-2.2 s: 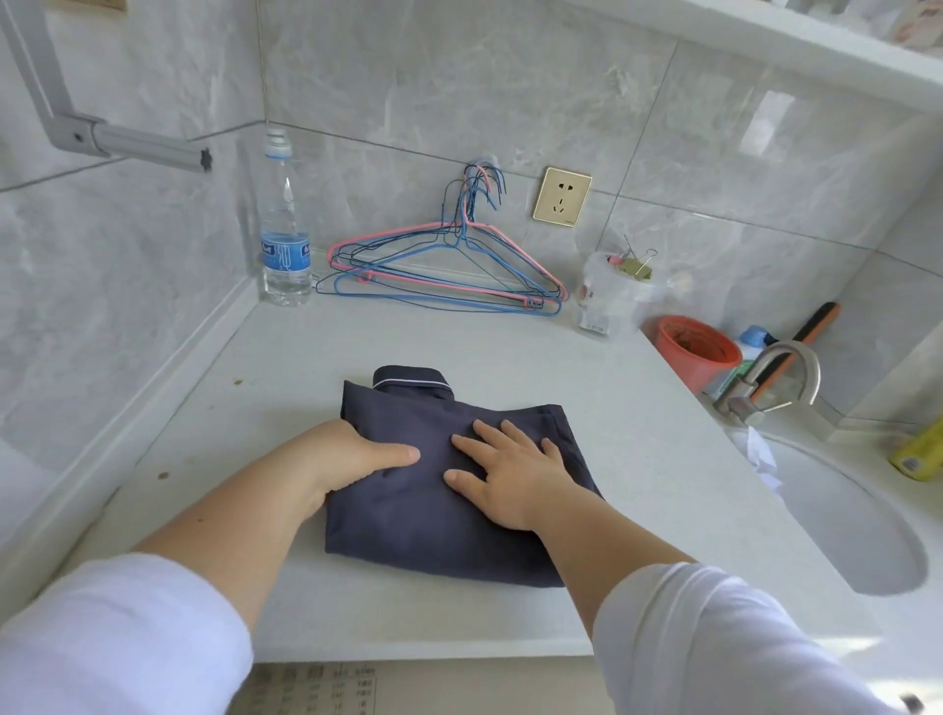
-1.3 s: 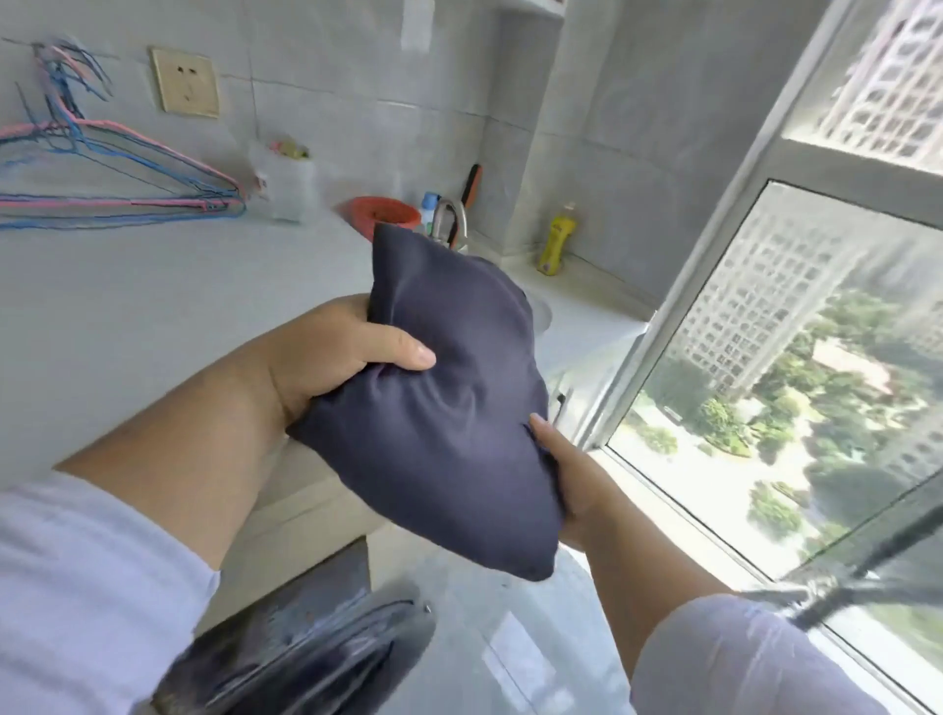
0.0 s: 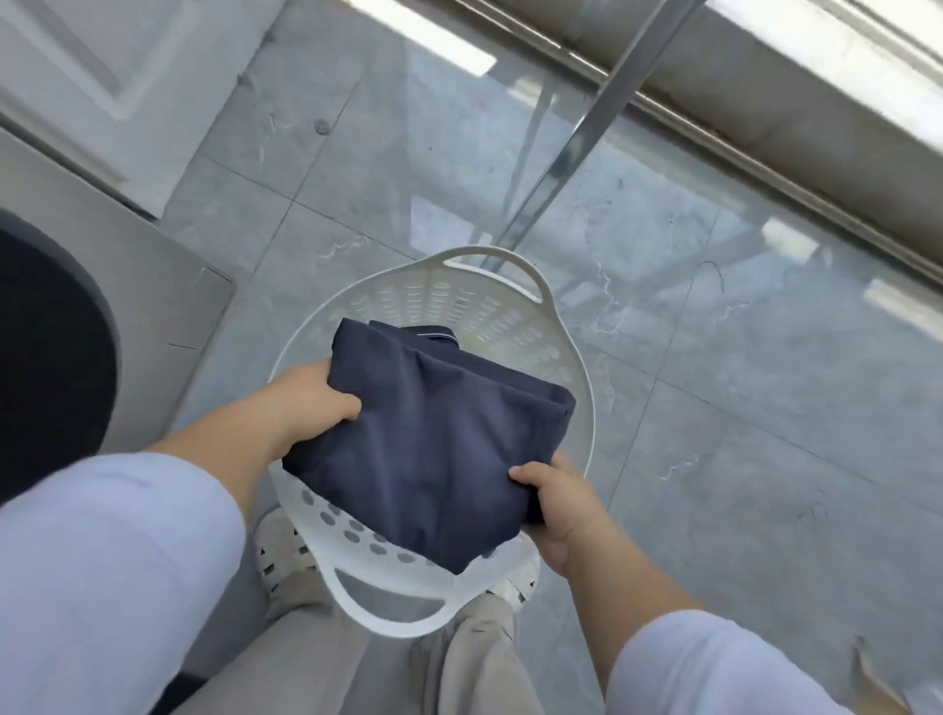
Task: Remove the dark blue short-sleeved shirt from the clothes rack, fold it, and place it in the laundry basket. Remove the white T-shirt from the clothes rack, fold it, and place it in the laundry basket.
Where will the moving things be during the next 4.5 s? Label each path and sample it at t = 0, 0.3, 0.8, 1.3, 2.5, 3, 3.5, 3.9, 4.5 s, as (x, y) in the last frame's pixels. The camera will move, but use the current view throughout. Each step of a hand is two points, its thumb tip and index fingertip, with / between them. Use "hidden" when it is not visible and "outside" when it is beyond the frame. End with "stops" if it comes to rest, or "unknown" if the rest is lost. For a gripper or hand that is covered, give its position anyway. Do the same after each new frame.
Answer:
left hand: (348, 408)/(359, 393) (345, 406)/(341, 356) (470, 417)/(478, 364) unknown
right hand: (506, 474)/(511, 437) (539, 479)/(556, 452) (868, 613)/(813, 546) unknown

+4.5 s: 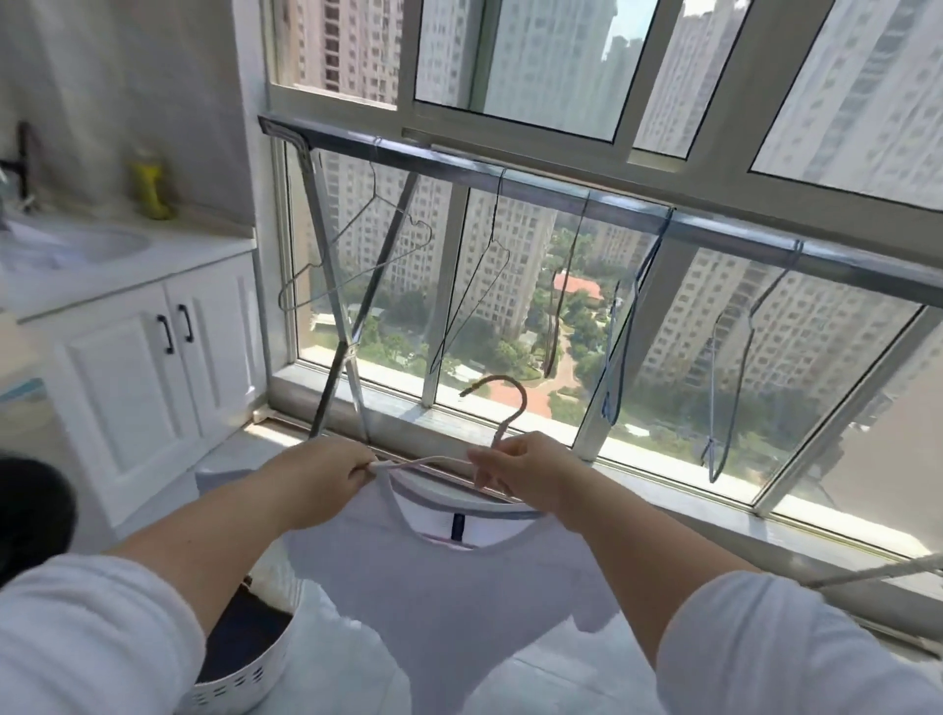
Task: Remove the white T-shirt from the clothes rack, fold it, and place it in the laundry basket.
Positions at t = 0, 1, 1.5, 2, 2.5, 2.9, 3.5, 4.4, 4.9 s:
white T-shirt: (442, 597) (308, 539) (407, 543) (568, 572) (506, 518) (427, 488) (398, 513) (470, 519) (498, 543)
pink wire hanger: (494, 469) (341, 344) (498, 400) (627, 424) (620, 353) (603, 288) (573, 274) (609, 382) (752, 429)
left hand: (369, 462)/(354, 489) (311, 328)/(316, 325) (373, 364)/(370, 391) (609, 391)/(604, 413) (649, 324)/(611, 339) (636, 243)/(567, 260) (598, 227)/(524, 249) (594, 349)/(600, 365) (529, 361)/(513, 384)
right hand: (463, 443)/(473, 485) (478, 433)/(488, 391) (470, 375)/(476, 396) (619, 410)/(625, 438) (689, 471)/(689, 452) (586, 419)/(596, 416) (569, 416)/(568, 411) (601, 344)/(589, 350) (740, 372)/(748, 418)

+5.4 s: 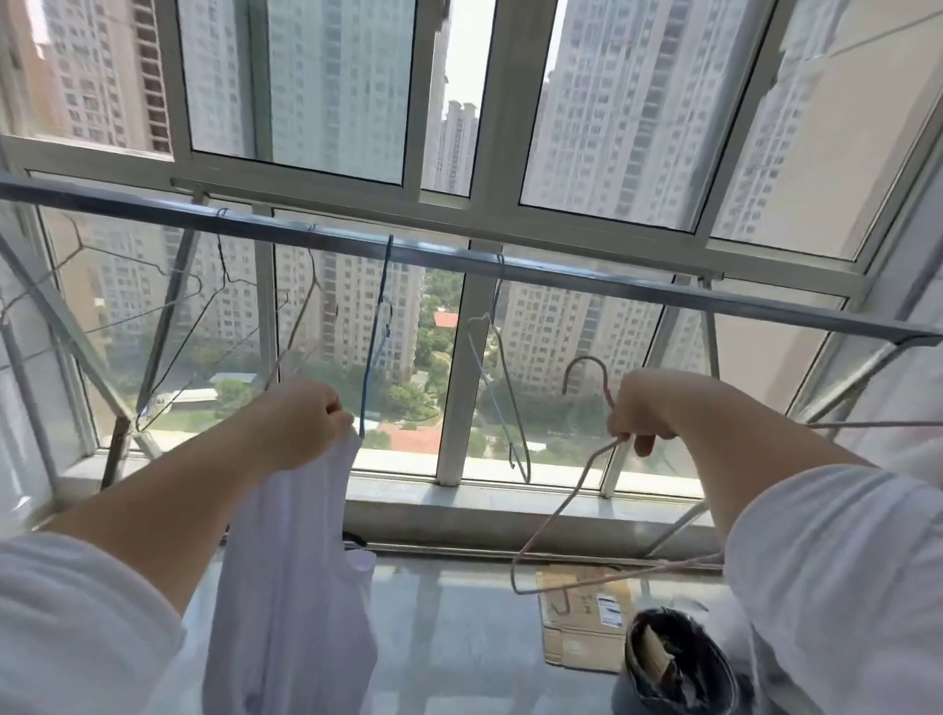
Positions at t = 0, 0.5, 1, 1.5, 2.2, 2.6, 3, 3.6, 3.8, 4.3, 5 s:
white T-shirt: (295, 590) (347, 557) (354, 540) (292, 584) outside hidden hidden outside outside outside outside
pink wire hanger: (622, 457) (604, 337) (568, 348) (560, 377) hidden hidden hidden hidden hidden hidden hidden
left hand: (347, 406)/(332, 429) (360, 380)/(347, 405) (353, 394)/(343, 416) (305, 398)/(297, 422) unknown
right hand: (617, 425)/(629, 438) (620, 318)/(614, 320) (577, 327)/(572, 328) (499, 240)/(481, 228) outside outside unknown

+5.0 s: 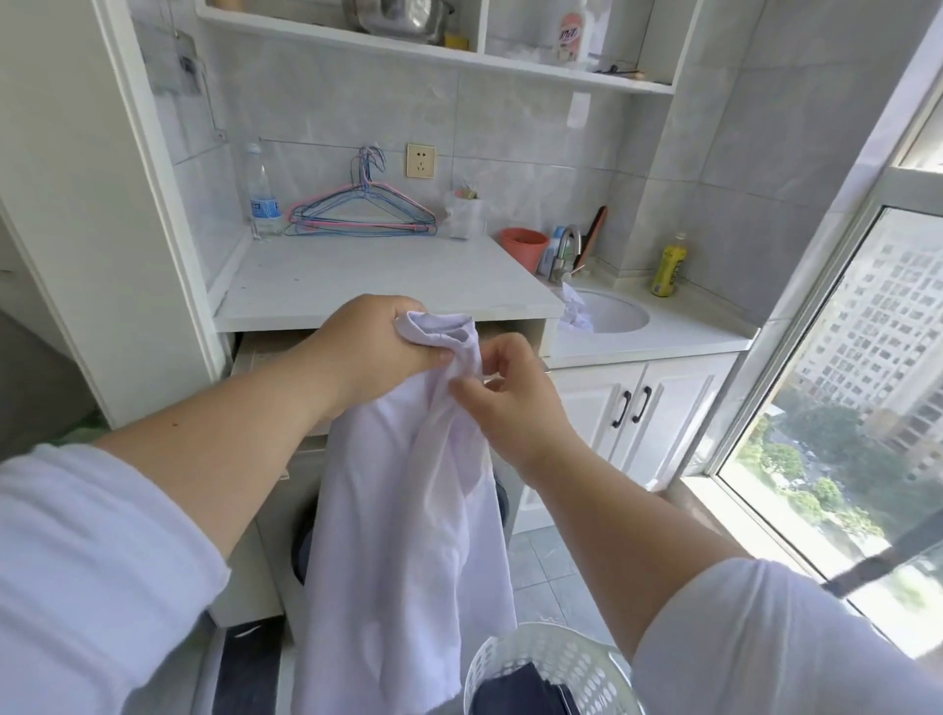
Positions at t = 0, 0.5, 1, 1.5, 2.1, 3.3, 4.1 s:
white T-shirt: (405, 538) (422, 476) (381, 453) (330, 471) (309, 408) (386, 242) (397, 292)
left hand: (459, 350)/(422, 358) (452, 315)/(435, 313) (388, 243)/(393, 233) (277, 260)/(273, 250) (224, 242)/(245, 220) (359, 128)/(347, 118) (370, 217)/(360, 216)
right hand: (453, 376)/(471, 365) (476, 400)/(492, 407) (427, 476)/(437, 497) (505, 373)/(507, 409) (524, 323)/(520, 317) (500, 148)/(487, 132) (458, 236)/(455, 229)

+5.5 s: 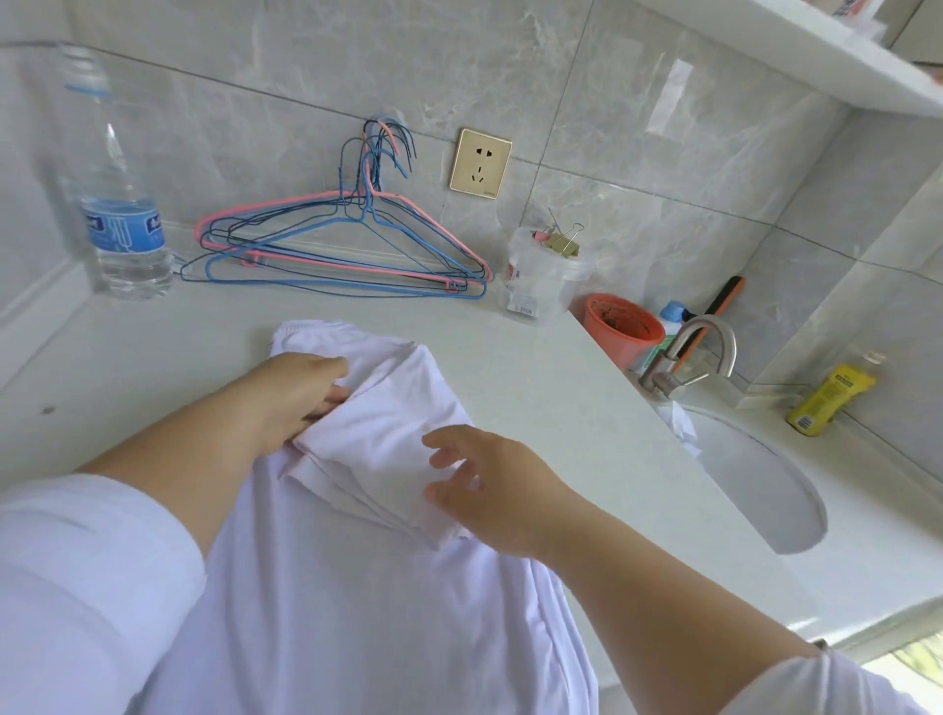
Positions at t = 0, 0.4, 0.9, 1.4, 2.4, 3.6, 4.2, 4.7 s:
white T-shirt: (376, 560) (372, 613) outside outside outside outside (407, 524) (381, 538)
left hand: (353, 369)/(362, 381) (321, 442)/(329, 393) (277, 646)/(276, 565) outside outside outside (246, 417)/(240, 406) (343, 489)/(330, 433)
right hand: (423, 484)/(412, 430) (389, 551)/(399, 499) outside outside (648, 619)/(676, 477) outside (534, 407)/(533, 381) (433, 489)/(432, 414)

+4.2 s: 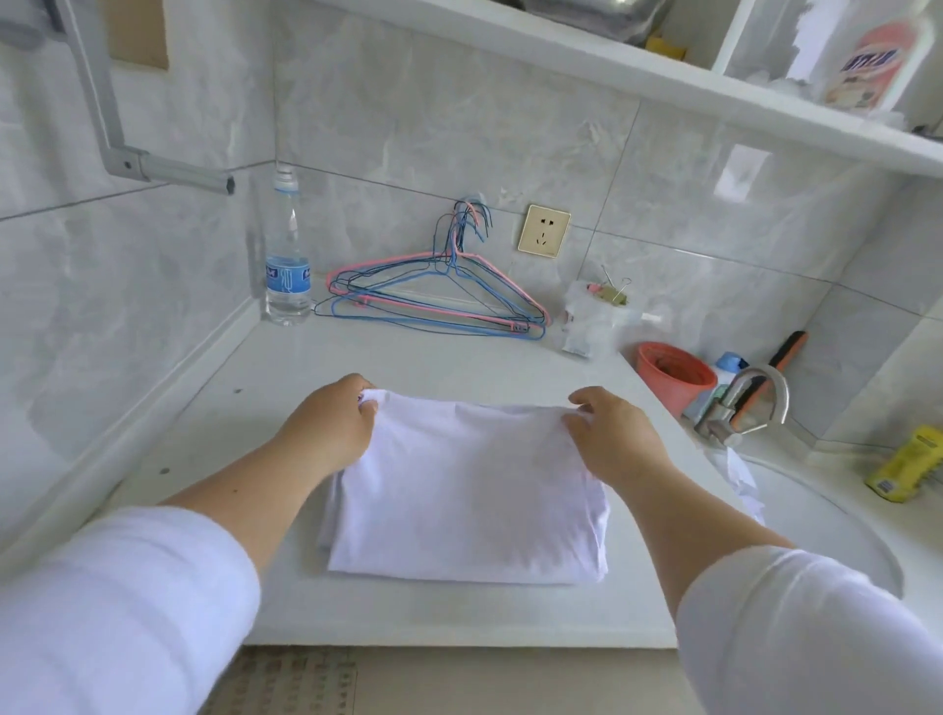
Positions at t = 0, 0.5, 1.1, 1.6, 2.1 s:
white T-shirt: (469, 489) (447, 508) (599, 650) hidden outside
left hand: (368, 397)/(362, 393) (423, 464)/(415, 427) (552, 581)/(541, 570) outside outside
right hand: (570, 411)/(573, 394) (489, 473)/(492, 420) (674, 678)/(699, 666) unknown

